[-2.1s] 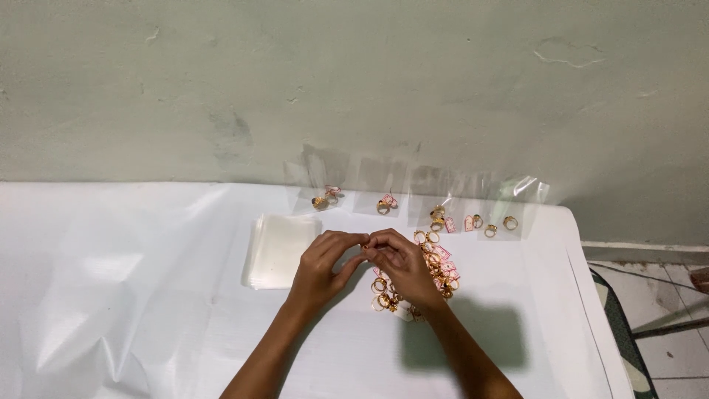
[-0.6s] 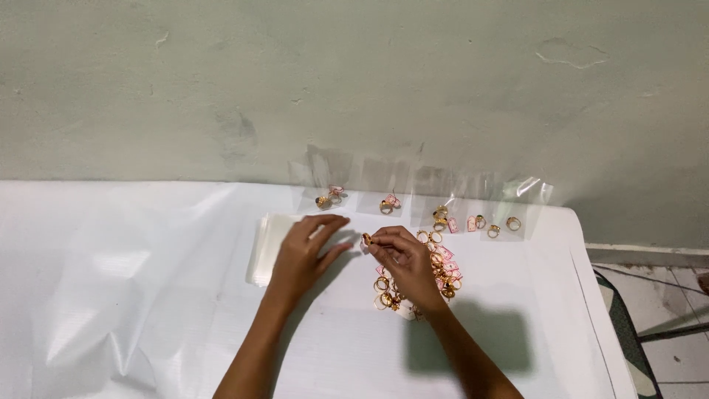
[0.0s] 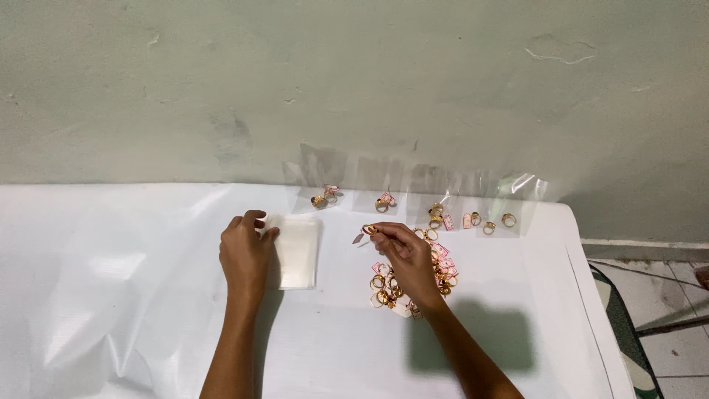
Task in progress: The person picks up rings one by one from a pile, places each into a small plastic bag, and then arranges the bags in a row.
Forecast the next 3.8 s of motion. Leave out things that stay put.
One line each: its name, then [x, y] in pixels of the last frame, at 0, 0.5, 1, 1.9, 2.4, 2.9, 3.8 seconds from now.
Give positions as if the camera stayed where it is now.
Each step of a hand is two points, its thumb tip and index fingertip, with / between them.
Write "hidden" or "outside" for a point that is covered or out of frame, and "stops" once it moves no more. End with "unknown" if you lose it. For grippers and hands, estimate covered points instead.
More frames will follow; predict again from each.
gold ring with pink tag: [369, 229] [371, 229] [372, 229] [362, 239] [366, 250] [366, 247] [363, 243]
small clear plastic bag: [289, 250] [285, 243] [329, 243] hidden hidden hidden hidden
left hand: [273, 232]/[262, 217] [278, 225]/[264, 208] [334, 232]/[333, 220] [362, 250]/[358, 233] [371, 259]/[364, 248] [367, 256]/[361, 236] [363, 249]/[364, 234]
right hand: [377, 236]/[374, 229] [379, 234]/[373, 230] [381, 232]/[371, 231] [375, 237]/[358, 243] [366, 247]/[363, 239] [367, 246]/[363, 238] [370, 244]/[365, 233]

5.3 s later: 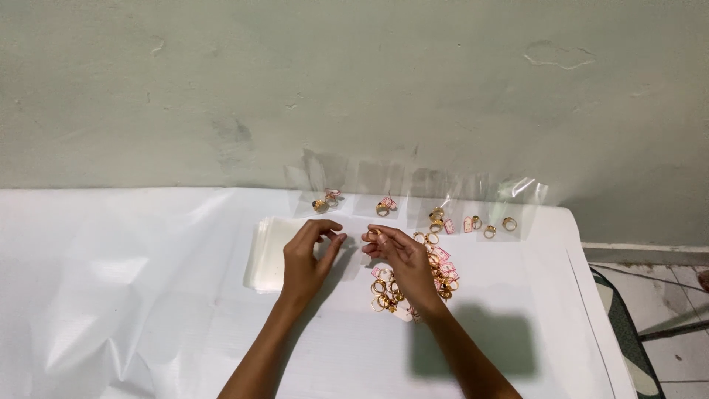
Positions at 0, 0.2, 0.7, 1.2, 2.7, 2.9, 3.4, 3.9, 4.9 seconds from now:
gold ring with pink tag: [373, 236] [373, 232] [381, 228] [369, 242] [350, 238] [348, 236] [352, 238] [353, 240] [358, 243]
small clear plastic bag: [338, 253] [337, 255] [355, 266] [349, 278] [349, 268] [347, 267] [349, 267] stops
left hand: [343, 234]/[340, 229] [335, 232]/[317, 222] [349, 245]/[338, 228] [353, 254]/[346, 235] [346, 242]/[343, 235] [343, 240]/[341, 234] [344, 243]/[343, 236] [345, 244]/[344, 236] [350, 247]/[349, 238]
right hand: [380, 236]/[369, 226] [383, 235]/[374, 223] [392, 230]/[381, 220] [377, 245]/[370, 234] [374, 255]/[371, 238] [375, 254]/[372, 242] [382, 247]/[381, 241] [383, 247]/[378, 239] [381, 247]/[364, 240]

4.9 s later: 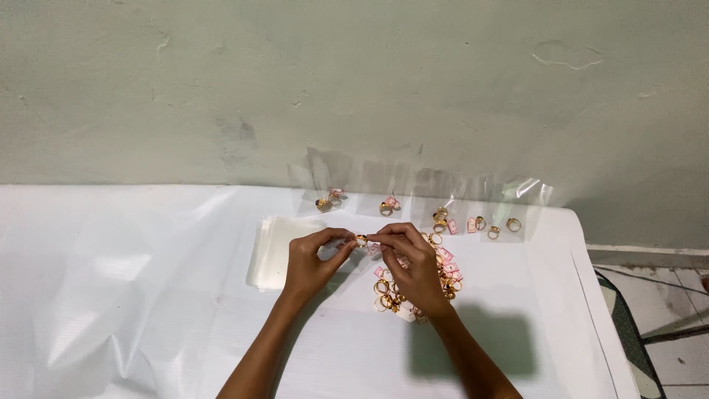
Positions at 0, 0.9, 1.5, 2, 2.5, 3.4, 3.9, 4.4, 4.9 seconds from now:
gold ring with pink tag: [361, 241] [354, 243] [352, 247] [347, 244] [351, 253] [371, 245] [502, 223] [511, 235] [522, 231]
small clear plastic bag: [357, 266] [360, 263] [360, 263] [361, 255] [368, 247] [381, 240] [515, 211] [521, 220] [530, 211]
left hand: [353, 245]/[352, 236] [358, 247]/[356, 235] [361, 250]/[358, 238] [358, 247]/[355, 233] [367, 259]/[359, 232] [359, 252]/[359, 244] [354, 246]/[352, 232] stops
right hand: [385, 245]/[368, 238] [387, 247]/[365, 248] [388, 253]/[359, 248] [375, 244]/[368, 243] [390, 233]/[383, 233] [387, 238]/[383, 232] [523, 214]/[514, 210] [508, 228]/[529, 217] [530, 227]/[534, 215]

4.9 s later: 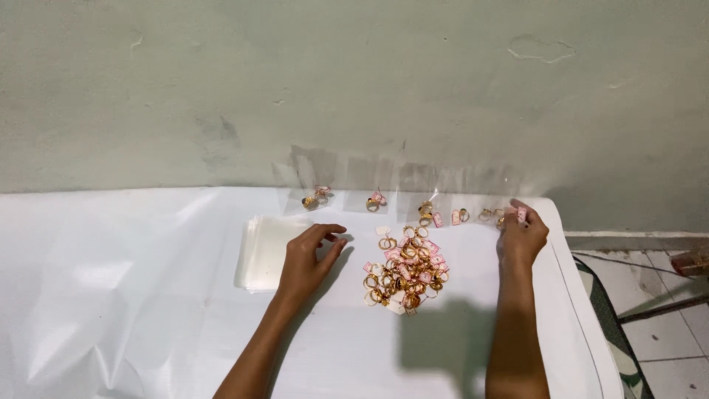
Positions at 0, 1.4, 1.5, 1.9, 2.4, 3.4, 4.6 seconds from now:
gold ring with pink tag: [504, 221] [380, 236] [385, 231] [494, 211] [501, 209] [500, 216] [500, 216]
small clear plastic bag: [511, 202] [383, 220] [388, 216] [507, 193] [512, 190] [509, 196] [509, 196]
clear bag with ornate gold ring: [487, 203] [366, 238] [366, 235] [362, 232] [367, 237] [321, 210] [268, 196]
clear bag with gold ring: [501, 197] [377, 218] [381, 215] [492, 192] stops
left hand: [343, 242]/[343, 228] [354, 251]/[352, 242] [352, 248]/[348, 240] [346, 237]/[340, 238] [350, 244]/[345, 241] [311, 224]/[309, 218] [258, 211]/[258, 203]
right hand: [511, 216]/[514, 205] [387, 228]/[382, 222] [392, 224]/[388, 220] [501, 199]/[511, 194] [510, 200]/[516, 188] [518, 204]/[539, 187] [315, 185]/[315, 181]

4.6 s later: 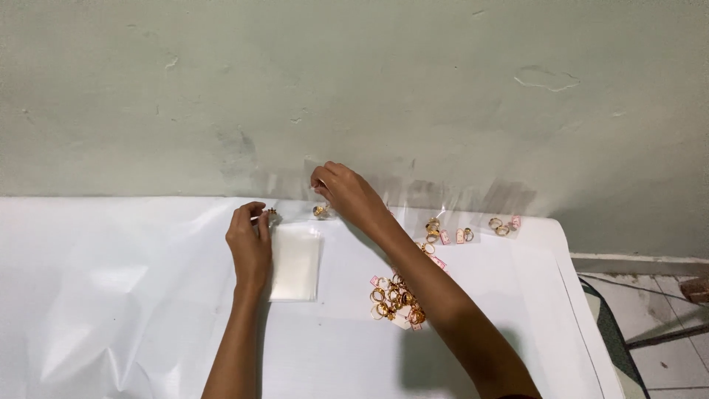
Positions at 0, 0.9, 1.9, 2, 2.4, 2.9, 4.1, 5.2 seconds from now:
gold ring with white tag: [393, 254] [393, 254] [393, 254] [393, 254] [394, 258] [387, 246] [354, 251] [336, 234]
left hand: [263, 215]/[263, 208] [273, 217]/[261, 201] [300, 247]/[302, 237] [301, 249]/[302, 238] [305, 252]/[305, 246] [310, 242]/[311, 235] [357, 257]/[363, 242] [332, 237]/[345, 231]
right hand: [319, 192]/[319, 188] [356, 186]/[353, 176] [399, 251]/[396, 245] [397, 251]/[393, 247] [396, 258]/[392, 254] [397, 242]/[395, 240] [371, 260]/[365, 260] [368, 262]/[365, 255]

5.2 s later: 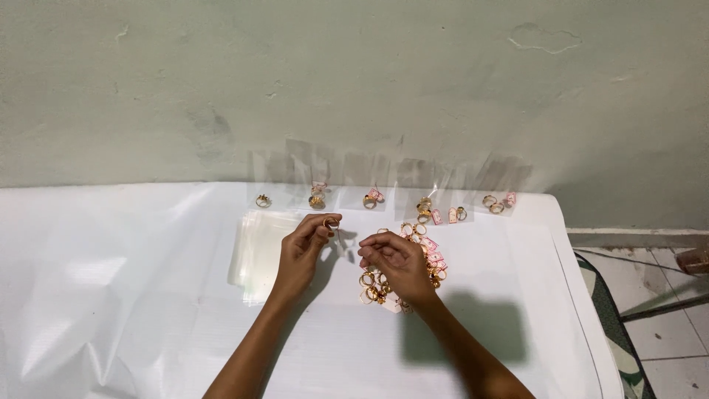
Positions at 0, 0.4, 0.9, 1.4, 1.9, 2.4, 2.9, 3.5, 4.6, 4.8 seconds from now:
gold ring with white tag: [331, 224] [350, 245] [359, 245] [360, 247] [362, 251] [365, 254] [367, 253] [364, 248] [359, 253] [357, 250]
left hand: [327, 227]/[340, 219] [347, 239]/[363, 240] [363, 262]/[363, 241] [358, 250]/[367, 243] [358, 260]/[361, 254] [365, 264]/[361, 247] [365, 263]/[367, 252] [359, 252]/[361, 241] [355, 248]/[354, 246] [356, 245]/[356, 244]

